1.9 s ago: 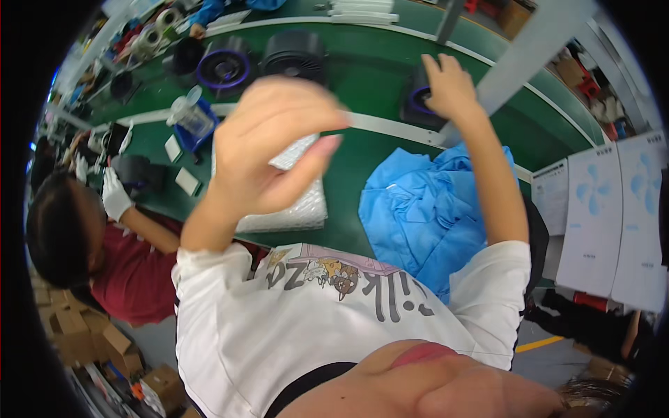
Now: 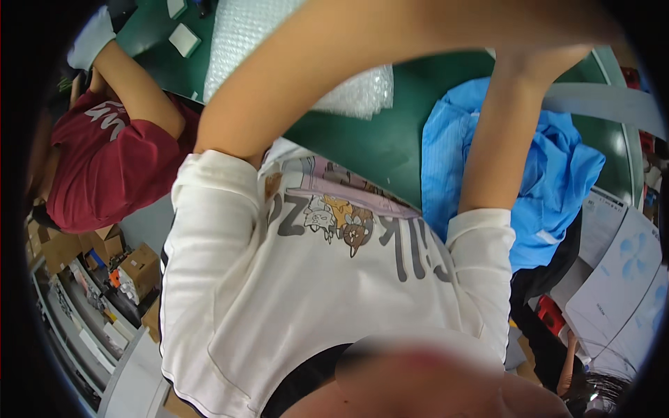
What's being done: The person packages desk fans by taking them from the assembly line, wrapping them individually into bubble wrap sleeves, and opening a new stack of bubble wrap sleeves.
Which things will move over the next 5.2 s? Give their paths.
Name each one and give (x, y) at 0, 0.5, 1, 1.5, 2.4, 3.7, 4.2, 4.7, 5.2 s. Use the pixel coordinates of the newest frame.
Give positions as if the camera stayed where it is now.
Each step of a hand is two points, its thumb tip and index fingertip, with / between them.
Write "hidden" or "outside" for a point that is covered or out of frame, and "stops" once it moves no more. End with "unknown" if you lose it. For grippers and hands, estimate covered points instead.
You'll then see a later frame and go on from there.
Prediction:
black desk fan with purple ring: hidden (573, 23) (549, 26) (621, 136) stops
clear bubble wrap sleeve: hidden (562, 12) (541, 25) (616, 135) stops
clear bubble wrap sleeve: (298, 57) (298, 57) (298, 57) (298, 57) (298, 57) (298, 57) (300, 34) (293, 23) (255, 1)
left hand: (572, 164)/(573, 154) (312, 95)/(312, 90) (93, 168)/(90, 172) (149, 99)/(141, 95) (333, 65)/(339, 61) (309, 63)/(314, 39) (279, 89)/(291, 66) (320, 27)/(320, 26) outside

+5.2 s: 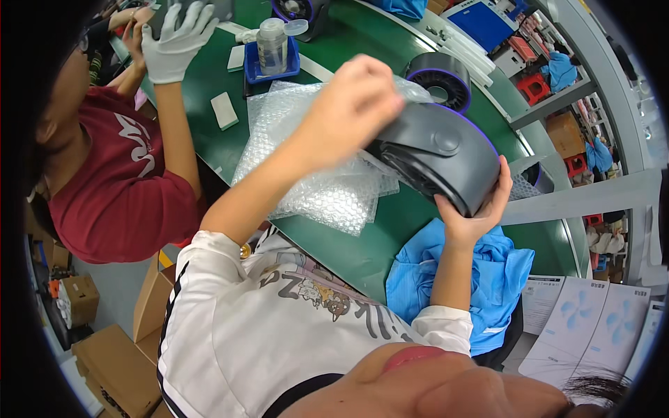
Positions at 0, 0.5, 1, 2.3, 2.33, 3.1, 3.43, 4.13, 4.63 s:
black desk fan with purple ring: (439, 155) (407, 165) (373, 172) (510, 167) (510, 169) (531, 169) stops
black desk fan with purple ring: (439, 83) (439, 83) (439, 83) (439, 83) (439, 83) (439, 83) (439, 83) (439, 83) (489, 150)
clear bubble wrap sleeve: (329, 131) (406, 140) (346, 141) (507, 167) (507, 169) (527, 169) stops
left hand: (396, 110)/(391, 113) (454, 271)/(456, 266) (335, 141)/(349, 164) (362, 110)/(367, 77) (367, 92)/(372, 59) (324, 89)/(298, 88) (270, 72)/(232, 97) (260, 80)/(235, 105) (335, 190)/(340, 179)
right hand: (432, 193)/(500, 159) (480, 182)/(453, 159) (360, 227)/(418, 166) (520, 146)/(531, 146) (519, 147)/(530, 147) (451, 114)/(461, 132) (439, 119)/(464, 141) (372, 116)/(389, 109) (494, 149)/(511, 117)

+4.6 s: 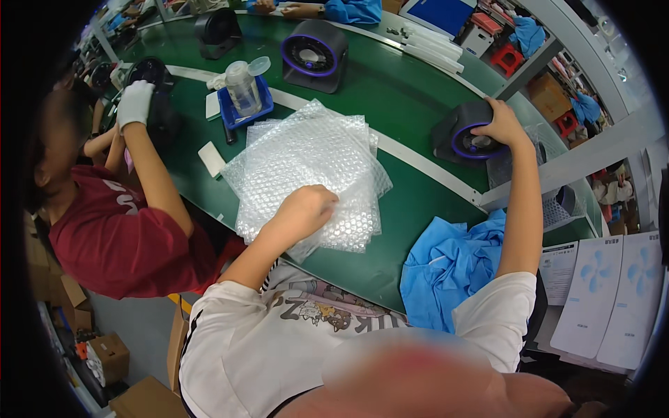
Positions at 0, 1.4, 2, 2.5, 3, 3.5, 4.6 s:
black desk fan with purple ring: (469, 135) (443, 132) (493, 134) (512, 145) stops
black desk fan with purple ring: (314, 56) (314, 56) (314, 56) (314, 56) (314, 56) (359, 75) (478, 99)
clear bubble wrap sleeve: (305, 178) (431, 108) (485, 136) (506, 146) stops
clear bubble wrap sleeve: hidden (303, 184) (303, 184) (303, 184) (303, 184) (303, 184) (304, 162)
left hand: (330, 212)/(333, 201) (466, 190)/(468, 186) (438, 344)/(435, 321) (394, 310)/(419, 264) (392, 142)/(379, 148) (395, 134)/(385, 141) (299, 192)/(297, 184)
right hand: (476, 131)/(485, 95) (464, 127)/(484, 112) (484, 133)/(509, 120) (477, 125)/(482, 120) (371, 70)/(386, 50) (362, 61)/(386, 46) (542, 148)/(524, 117)

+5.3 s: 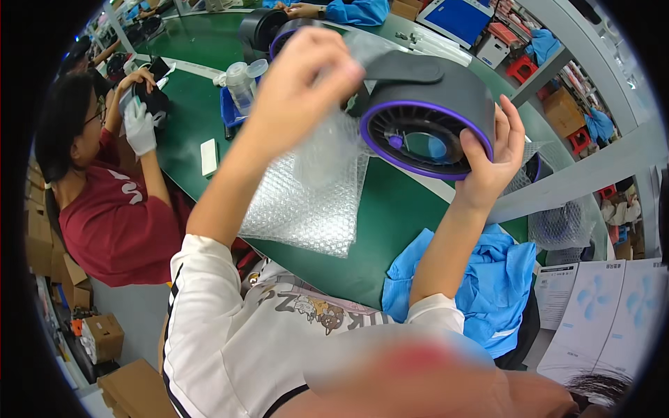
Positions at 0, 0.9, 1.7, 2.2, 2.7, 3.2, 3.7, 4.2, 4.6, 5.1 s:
black desk fan with purple ring: (429, 120) (378, 118) (522, 169) stops
clear bubble wrap sleeve: (332, 120) (370, 108) (519, 168) stops
left hand: (353, 77)/(347, 81) (422, 205)/(419, 193) (366, 71)/(391, 76) (339, 46)/(361, 48) (327, 46)/(341, 49) (331, 49)/(345, 53) (327, 51)/(343, 52) (313, 39)/(329, 38) (307, 36)/(322, 36) (262, 54)/(269, 58)
right hand: (457, 129)/(501, 98) (413, 114)/(442, 95) (492, 138)/(492, 132) (442, 181)/(462, 192) (393, 190)/(418, 192) (390, 171)/(420, 180) (402, 170)/(426, 171) (402, 167)/(419, 163) (392, 168)/(410, 162) (431, 120)/(437, 135)

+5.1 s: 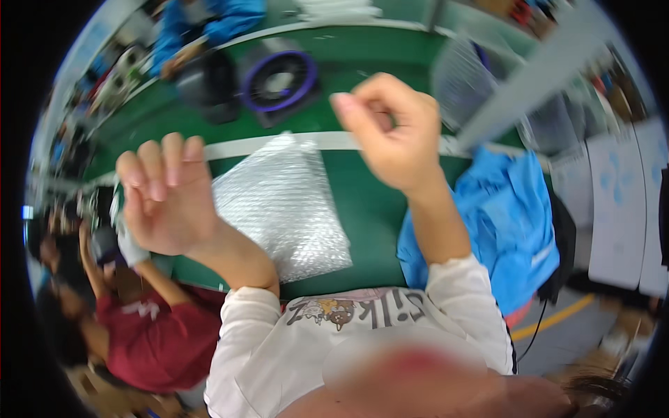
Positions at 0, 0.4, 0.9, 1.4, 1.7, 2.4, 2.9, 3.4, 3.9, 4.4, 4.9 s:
black desk fan with purple ring: (280, 80) (266, 82) (281, 91) (376, 51) (395, 79) (321, 147) (296, 130) (380, 83) (436, 75) (433, 60) (433, 60)
black desk fan with purple ring: (209, 84) (209, 84) (209, 84) (209, 84) (209, 84) (209, 84) (209, 84) (209, 84) (209, 84) (209, 84) (276, 60)
clear bubble wrap sleeve: (282, 209) (282, 209) (282, 209) (267, 221) (253, 221) (253, 183) (234, 133) (364, 75) (431, 79) (441, 74) (441, 74)
left hand: (126, 194)/(134, 192) (170, 379)/(188, 362) (273, 398)/(266, 373) (292, 265)/(290, 251) (290, 227)/(286, 228) (227, 100)/(238, 110) (395, 189)/(396, 194) (437, 195)/(434, 193) outside (339, 109)/(332, 97) (284, 98)/(259, 91)
right hand: (337, 104)/(355, 113) (265, 53)/(275, 42) (296, 91)/(275, 51) (437, 56)/(469, 36) (506, 127)/(519, 58) (356, 149)/(388, 77) (374, 97)/(385, 64) (437, 72)/(448, 50) (432, 60)/(441, 40) (399, 55)/(415, 36) (307, 69)/(309, 63)

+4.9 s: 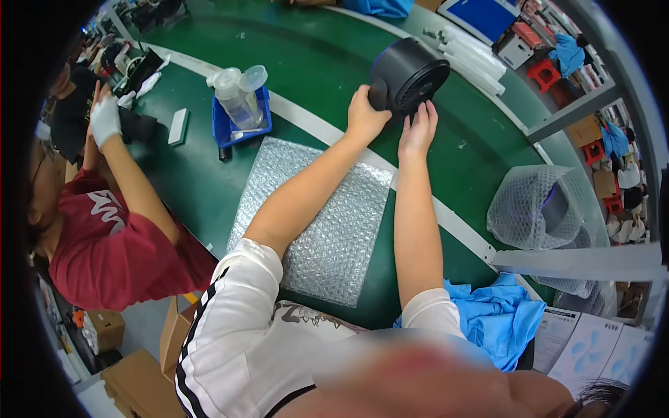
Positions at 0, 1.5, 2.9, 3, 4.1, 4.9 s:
black desk fan with purple ring: (408, 76) (289, 37) (353, 23) stops
left hand: (387, 113)/(369, 89) (289, 70)/(266, 59) (425, 294)/(523, 301) (432, 269)/(525, 294) (347, 289)/(378, 291) (265, 385)/(292, 370)

